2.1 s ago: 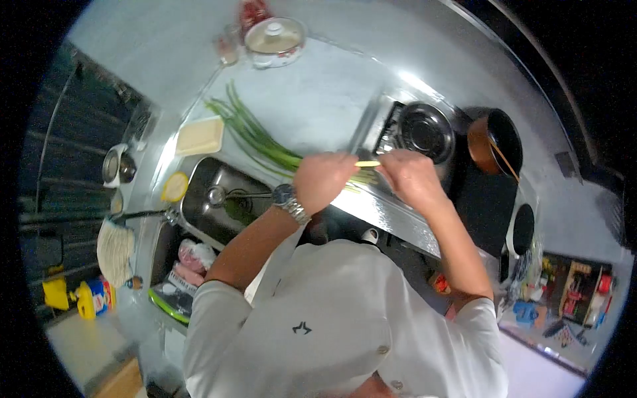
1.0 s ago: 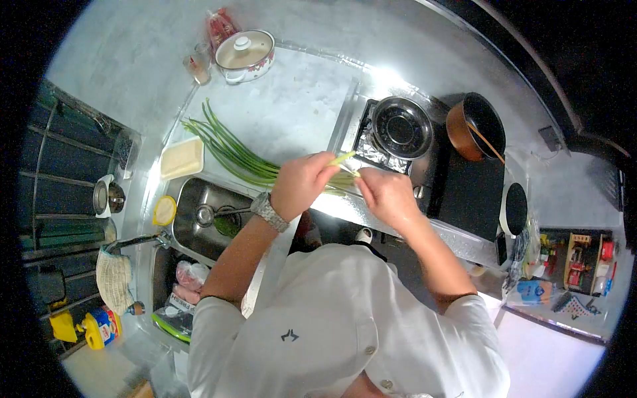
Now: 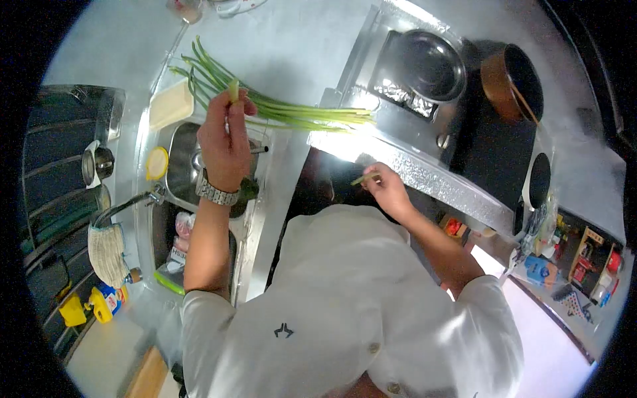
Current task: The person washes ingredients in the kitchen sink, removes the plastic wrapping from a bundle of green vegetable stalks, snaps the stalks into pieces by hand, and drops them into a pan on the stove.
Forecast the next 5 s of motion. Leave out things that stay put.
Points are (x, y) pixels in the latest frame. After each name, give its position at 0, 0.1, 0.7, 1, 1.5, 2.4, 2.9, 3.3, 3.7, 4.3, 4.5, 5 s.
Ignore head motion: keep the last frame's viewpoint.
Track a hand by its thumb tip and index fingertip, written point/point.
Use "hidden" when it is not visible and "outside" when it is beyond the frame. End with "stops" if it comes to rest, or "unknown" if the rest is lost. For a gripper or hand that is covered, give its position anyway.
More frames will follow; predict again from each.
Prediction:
long green vegetable stalk: (232, 96) (230, 99) (261, 116) (298, 130) (338, 134) (326, 143) (320, 149) (339, 158) (360, 143) (344, 136) (342, 140) (304, 147)
left hand: (237, 104)/(242, 92) (236, 109)/(240, 97) (258, 126)/(266, 106) (315, 133)/(323, 115) (365, 144)/(368, 120) (348, 152)/(344, 133) (327, 156)/(325, 143) (341, 168)/(343, 149) (372, 159)/(370, 145) (377, 156)/(368, 145) (358, 150)/(350, 134) (345, 144)/(331, 144)
right hand: (365, 178)/(367, 173) (362, 183)/(362, 180) (356, 191)/(355, 185) (360, 172)/(357, 155) (381, 147)/(381, 132) (358, 142)/(360, 137) (360, 175)/(361, 178) (372, 193)/(363, 200) (413, 170)/(404, 176) (392, 147)/(389, 152) (396, 149)/(394, 147) (409, 113)/(414, 122)

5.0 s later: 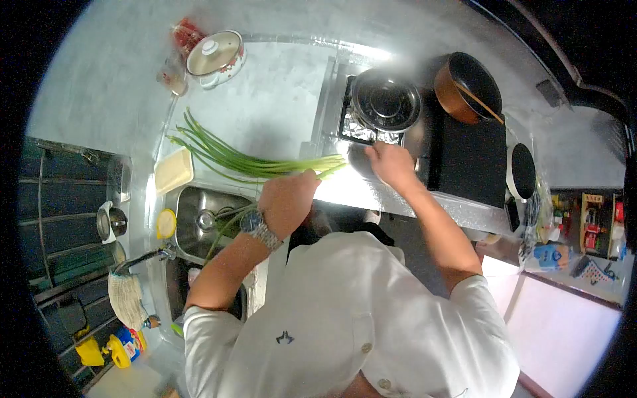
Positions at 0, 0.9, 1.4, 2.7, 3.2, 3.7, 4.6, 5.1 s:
long green vegetable stalk: (284, 194) (277, 195) (277, 189) (288, 169) (306, 162) (303, 168) (304, 163) (306, 168)
handful of short green stalk pieces: hidden hidden (360, 165) (312, 142) (336, 136) (338, 162) (346, 147) (333, 161)
left hand: (315, 186)/(305, 189) (330, 183)/(317, 184) (318, 183)/(307, 182) (312, 152)/(305, 156) (315, 161)/(311, 155) (306, 172)/(300, 170) (311, 170)/(307, 167) (317, 169)/(310, 171)
right hand: (368, 148)/(376, 155) (350, 151)/(359, 153) (352, 165)/(352, 168) (310, 144)/(318, 148) (321, 138)/(328, 144) (330, 170)/(330, 168) (336, 152)/(336, 152) (327, 165)/(338, 163)

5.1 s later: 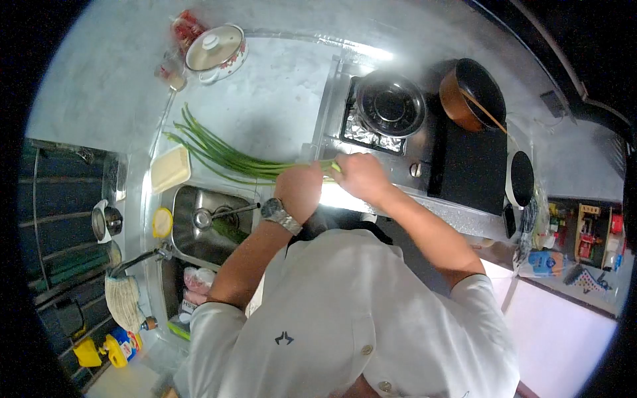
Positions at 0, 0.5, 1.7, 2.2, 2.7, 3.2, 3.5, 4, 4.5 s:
long green vegetable stalk: (309, 173) (306, 150) (313, 167) (349, 215) (334, 190) (335, 191) (327, 175) (293, 158) (285, 171)
handful of short green stalk pieces: (336, 167) (321, 143) (349, 162) (376, 190) (362, 183) (365, 176) (348, 175) (404, 121) (388, 110)
left hand: (319, 174)/(312, 176) (312, 151)/(305, 157) (314, 167)/(318, 151) (346, 223)/(345, 224) (328, 197)/(321, 195) (333, 191)/(335, 198) (323, 178)/(323, 169) (300, 160)/(309, 160) (284, 157)/(294, 148)
right hand: (330, 171)/(341, 168) (315, 148)/(324, 151) (337, 167)/(340, 164) (360, 227)/(358, 215) (349, 195)/(350, 185) (346, 191)/(345, 186) (341, 178)/(342, 174) (416, 99)/(403, 106) (376, 136)/(368, 135)

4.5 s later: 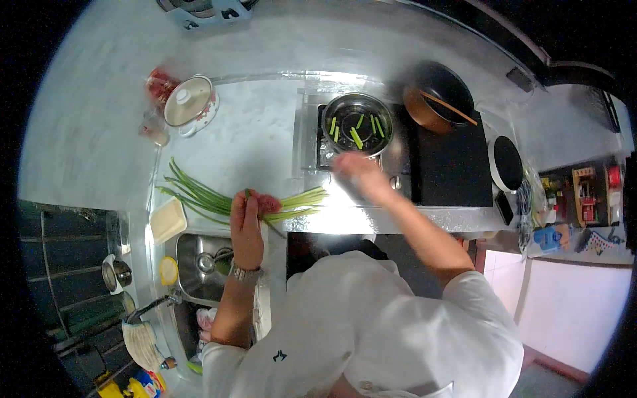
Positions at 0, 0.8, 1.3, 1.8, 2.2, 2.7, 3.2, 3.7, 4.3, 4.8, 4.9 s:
long green vegetable stalk: (261, 213) (298, 183) (291, 171) (304, 187) (307, 193) (316, 199) (376, 161) (403, 178) (346, 235) hidden hidden
left hand: (257, 200)/(265, 191) (293, 181)/(297, 175) (265, 177)/(280, 172) (295, 177)/(303, 180) (307, 181)/(308, 182) (314, 202)/(311, 195) (303, 175)/(311, 177) (368, 129)/(363, 124) (267, 194)/(270, 186) (238, 260)/(240, 252) (241, 260)/(242, 253)
right hand: (342, 162)/(336, 162) (302, 189)/(309, 192) (307, 172)/(299, 168) (316, 182)/(300, 172) (317, 204)/(317, 214) (324, 205)/(319, 218) (389, 179)/(380, 188) (407, 191)/(404, 188) (356, 239)/(355, 236) (312, 251)/(318, 249) (305, 244)/(307, 241)

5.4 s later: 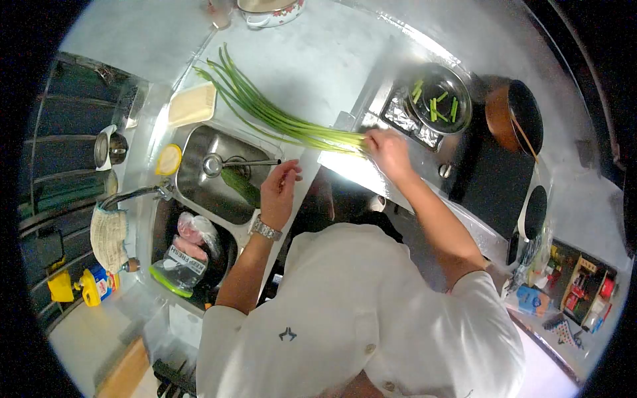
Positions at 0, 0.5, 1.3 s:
long green vegetable stalk: (294, 134) (305, 140) (316, 143)
left hand: (295, 170)/(297, 161) (349, 154)/(356, 145) (356, 161)/(363, 152)
right hand: (368, 142)/(370, 136) (385, 160)/(388, 157) (391, 146)/(384, 159)

